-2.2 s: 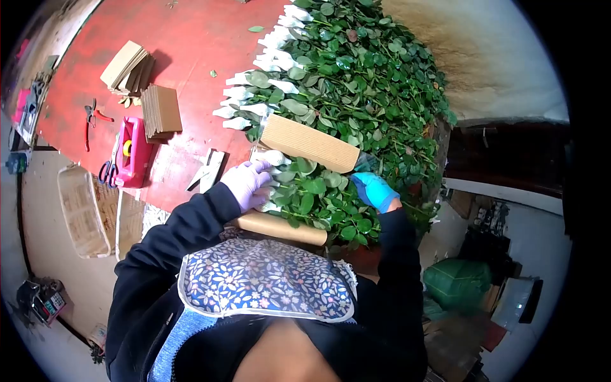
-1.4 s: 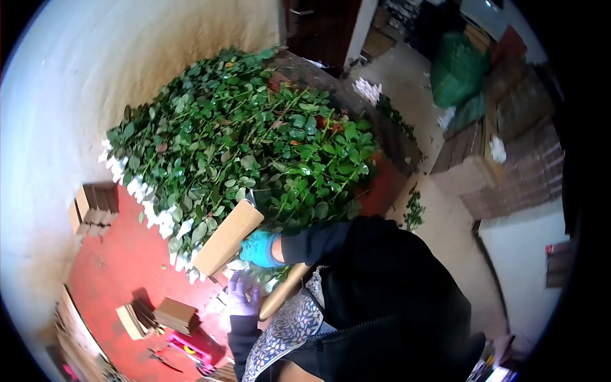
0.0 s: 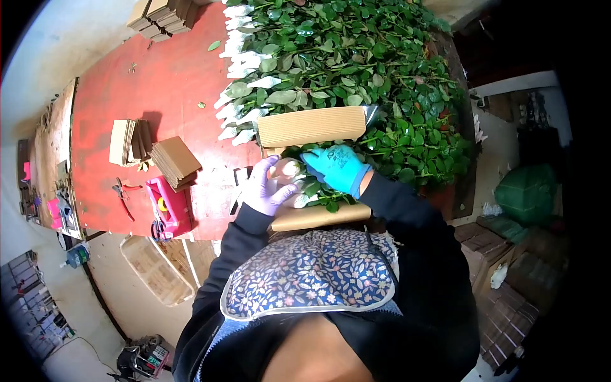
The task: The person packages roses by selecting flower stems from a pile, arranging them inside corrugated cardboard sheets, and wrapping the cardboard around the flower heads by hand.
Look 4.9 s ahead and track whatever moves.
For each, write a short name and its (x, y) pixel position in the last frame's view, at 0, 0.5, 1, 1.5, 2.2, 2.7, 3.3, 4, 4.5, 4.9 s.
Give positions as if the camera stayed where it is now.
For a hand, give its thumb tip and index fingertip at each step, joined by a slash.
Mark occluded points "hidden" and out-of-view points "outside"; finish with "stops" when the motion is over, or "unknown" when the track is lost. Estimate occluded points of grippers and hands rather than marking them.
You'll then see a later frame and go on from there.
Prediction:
bunch of pale pink roses: (320, 186) (325, 191) (318, 185) (315, 183) (313, 185) (312, 181) (309, 170) (314, 169) stops
white mesh bud sleeve: (301, 201) (301, 201) (301, 201) (301, 201) (301, 201) (301, 201) (301, 201) (301, 201) (298, 201) (284, 200)
white mesh bud sleeve: hidden hidden hidden (293, 189) (293, 189) (293, 189) (295, 186) (257, 196) hidden hidden
white mesh bud sleeve: (287, 169) (291, 172) (289, 171) (282, 167) (280, 177) (195, 242) hidden hidden hidden hidden
left hand: (292, 186)/(276, 162) (288, 182)/(286, 166) (286, 179)/(283, 163) (267, 167)/(267, 169) (273, 182)/(273, 182) (213, 260)/(211, 247) (292, 190)/(282, 194) (242, 193)/(242, 199) (287, 204)/(284, 203) (269, 199)/(267, 200)
right hand: (311, 168)/(310, 160) (300, 182)/(289, 152) (317, 168)/(317, 160) (319, 160)/(320, 158) (321, 178)/(324, 172) (320, 179)/(323, 171) (311, 190)/(317, 183) (317, 186)/(323, 182) (318, 199)/(322, 194) (318, 201)/(322, 197)

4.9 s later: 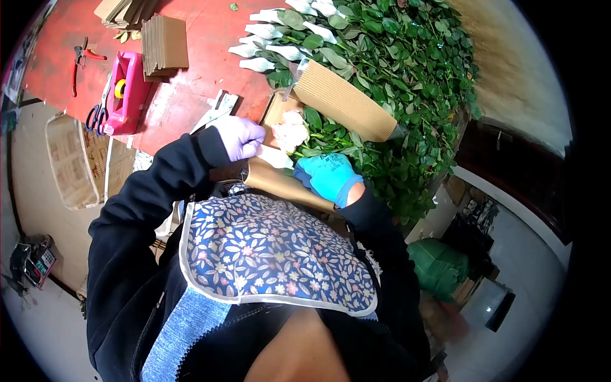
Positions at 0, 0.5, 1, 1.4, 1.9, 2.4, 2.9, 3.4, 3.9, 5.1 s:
bunch of pale pink roses: (318, 141) (318, 142) (317, 143) (317, 143) (317, 144) (316, 144) (316, 144) (313, 138) (311, 150) (312, 153)
white mesh bud sleeve: (274, 157) (161, 171) hidden hidden hidden hidden hidden hidden hidden hidden
left hand: (256, 145)/(252, 145) (143, 172)/(142, 170) (260, 136)/(269, 121) (267, 139)/(274, 123) (264, 136)/(282, 112) (265, 145)/(275, 124) (261, 152)/(282, 155) (263, 166)/(278, 169) (272, 159)/(287, 160) (274, 157)/(289, 151)

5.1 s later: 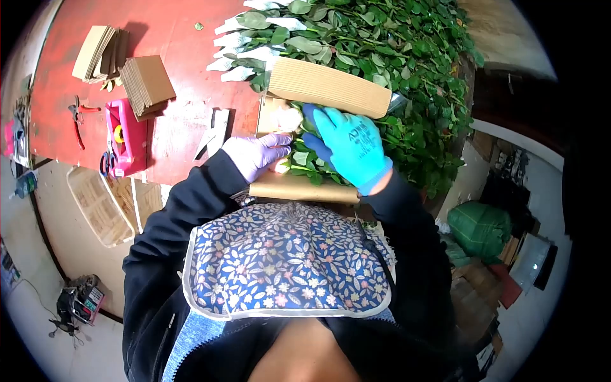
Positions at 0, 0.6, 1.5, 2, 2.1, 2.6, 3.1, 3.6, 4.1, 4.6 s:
bunch of pale pink roses: (307, 148) (311, 148) (308, 152) (306, 155) (304, 151) (306, 146) (305, 145) (307, 148) (314, 147) (325, 146)
left hand: (273, 161)/(287, 151) (281, 153)/(293, 135) (279, 135)/(294, 118) (279, 132)/(293, 115) (263, 127)/(280, 112) (264, 126)/(268, 109) (266, 125)/(273, 110) (285, 153)/(299, 124) (285, 150)/(296, 122) (278, 146)/(293, 122)
right hand: (312, 135)/(311, 110) (314, 128)/(312, 111) (310, 120)/(303, 103) (311, 130)/(306, 112) (310, 125)/(307, 110) (313, 125)/(305, 102) (311, 126)/(307, 103) (310, 124)/(308, 105) (330, 142)/(326, 116) (366, 214)/(375, 191)

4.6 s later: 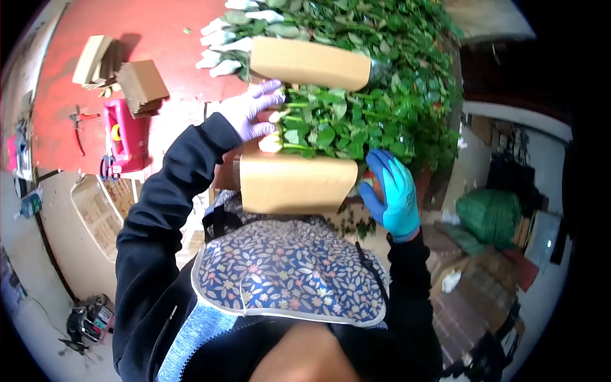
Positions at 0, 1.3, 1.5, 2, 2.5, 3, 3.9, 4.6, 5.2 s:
bunch of pale pink roses: (315, 122) (297, 109) (294, 110) (296, 112) (292, 112) (291, 114) (293, 114) (302, 106) (308, 106)
left hand: (268, 128)/(280, 102) (267, 136)/(278, 127) (260, 140)/(275, 131) (260, 137)/(274, 131) (257, 136)/(273, 128) (264, 134)/(275, 119) (270, 133)/(277, 112) (268, 127)/(280, 113) (270, 126)/(279, 113)
right hand: (367, 184)/(372, 156) (295, 130)/(288, 121) (290, 118)/(290, 110) (299, 119)/(305, 119) (290, 108)/(294, 106) (286, 107)/(294, 105) (287, 99)/(278, 79) (296, 126)/(297, 119) (286, 143)/(292, 138)

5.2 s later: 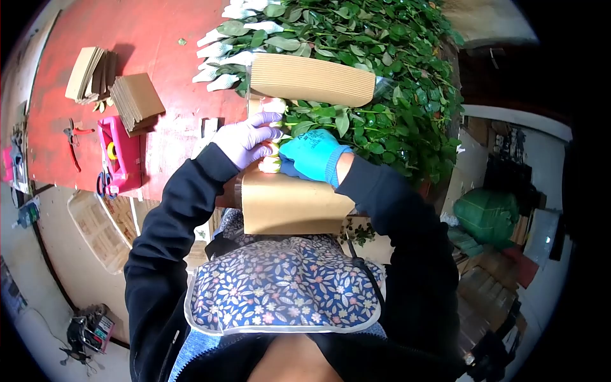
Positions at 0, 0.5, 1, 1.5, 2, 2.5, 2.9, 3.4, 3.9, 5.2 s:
corrugated cardboard sheet: (295, 203) (295, 203) (283, 179) (291, 117) (304, 140) (302, 148) (289, 147) (292, 144) (260, 117) (286, 146)
small cardboard divider: (141, 96) (141, 96) (141, 96) (141, 96) (141, 96) (141, 96) (141, 96) (137, 100) (291, 142) (275, 142)
left hand: (268, 150)/(277, 137) (267, 159)/(276, 131) (248, 141)/(257, 119) (234, 139)/(242, 134) (279, 176)/(290, 156) (276, 186)/(291, 164) (237, 147)/(246, 143) (128, 106)/(106, 89) (277, 160)/(283, 145) (256, 142)/(245, 135)
right hand: (284, 167)/(290, 161) (337, 206)/(337, 164) (341, 196)/(331, 185) (346, 108)/(344, 104) (302, 157)/(291, 132) (295, 154)/(280, 130) (300, 146)/(283, 126) (299, 144)/(283, 125) (302, 143)/(287, 125) (280, 176)/(273, 134)

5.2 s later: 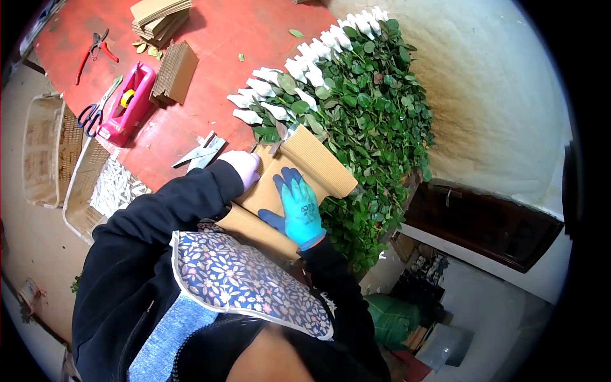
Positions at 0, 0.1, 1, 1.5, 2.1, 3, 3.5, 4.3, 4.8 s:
corrugated cardboard sheet: (282, 191) (281, 191) (280, 193) (309, 193) (310, 195) (306, 204) stops
leafy rose with sleeved bud: hidden hidden hidden hidden hidden (350, 137) (347, 145) (465, 108) (413, 70)
left hand: (256, 176)/(249, 166) (256, 176)/(249, 166) (256, 181)/(248, 169) (271, 197)/(285, 173) (266, 203)/(282, 169) (264, 208)/(279, 170) (262, 208)/(278, 170) stops
right hand: (264, 211)/(278, 177) (264, 212)/(277, 177) (263, 214)/(275, 180) (269, 213)/(284, 180) (272, 211)/(287, 182) (347, 138)/(349, 137) (346, 147)/(348, 143) (459, 122)/(463, 117) (410, 77)/(415, 72)

